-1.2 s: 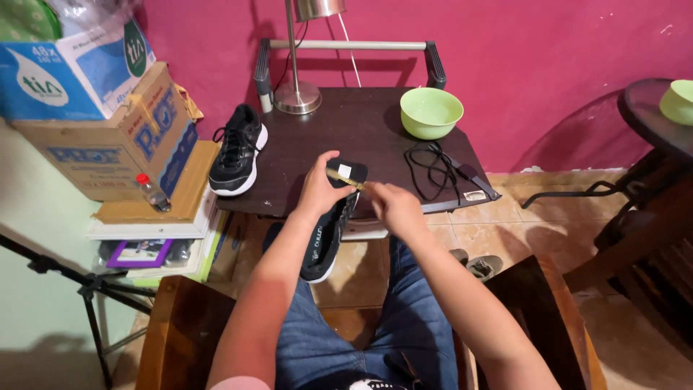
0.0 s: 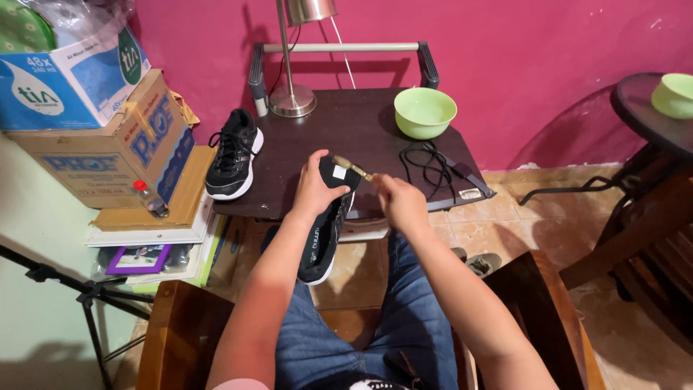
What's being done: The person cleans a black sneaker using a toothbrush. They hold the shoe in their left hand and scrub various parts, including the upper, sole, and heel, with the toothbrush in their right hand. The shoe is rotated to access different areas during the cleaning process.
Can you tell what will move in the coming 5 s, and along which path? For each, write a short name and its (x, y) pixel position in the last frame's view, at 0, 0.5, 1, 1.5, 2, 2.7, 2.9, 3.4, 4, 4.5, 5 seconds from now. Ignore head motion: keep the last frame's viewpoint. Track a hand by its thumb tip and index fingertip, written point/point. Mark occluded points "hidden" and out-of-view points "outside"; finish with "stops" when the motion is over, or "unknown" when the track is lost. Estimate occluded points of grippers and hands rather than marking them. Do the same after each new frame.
yellow toothbrush: (358, 171) (352, 188) (380, 181) (370, 198) (372, 179) (360, 188) (361, 189) (363, 190) (353, 195) (351, 190) (365, 189)
left hand: (349, 192)/(326, 151) (348, 192)/(326, 151) (345, 189)/(325, 150) (330, 178)/(320, 167) (326, 182)/(328, 172) (323, 225)/(323, 184) (310, 225)/(308, 201) (332, 230)/(336, 224) (353, 273)/(340, 252) (310, 225)/(320, 201) (335, 239)/(343, 230)
right hand: (378, 190)/(374, 182) (376, 200)/(378, 200) (389, 200)/(386, 193) (344, 231)/(358, 224) (348, 202)/(364, 207) (335, 209)/(350, 221) (337, 213)/(351, 222) (342, 212)/(354, 222) (339, 219)/(353, 226) (339, 227)/(354, 222) (349, 216)/(365, 218)

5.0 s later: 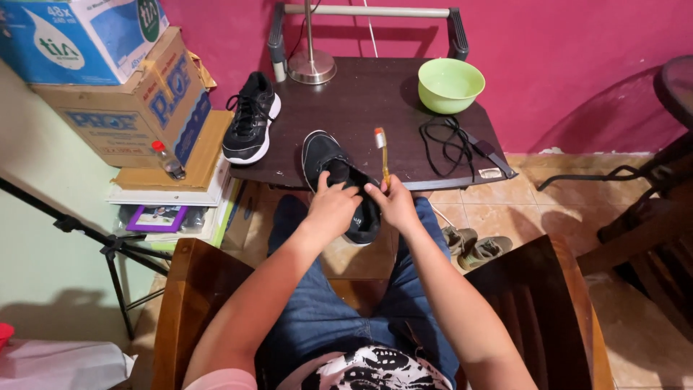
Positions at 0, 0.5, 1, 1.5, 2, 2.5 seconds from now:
black sneaker without laces: (340, 184) (340, 187) (339, 187) (340, 184) (342, 152) (345, 156)
yellow toothbrush: (384, 159) (385, 156) (379, 157) (398, 198) (391, 159) (409, 176)
left hand: (351, 207)/(359, 200) (347, 211)/(357, 198) (349, 210)/(358, 192) (351, 197)/(350, 195) (344, 168)/(329, 152) (398, 251)/(420, 249)
right hand: (367, 185)/(383, 189) (368, 183)/(384, 187) (362, 186)/(380, 189) (362, 215)/(378, 217) (356, 178)/(372, 181) (397, 206)/(389, 206)

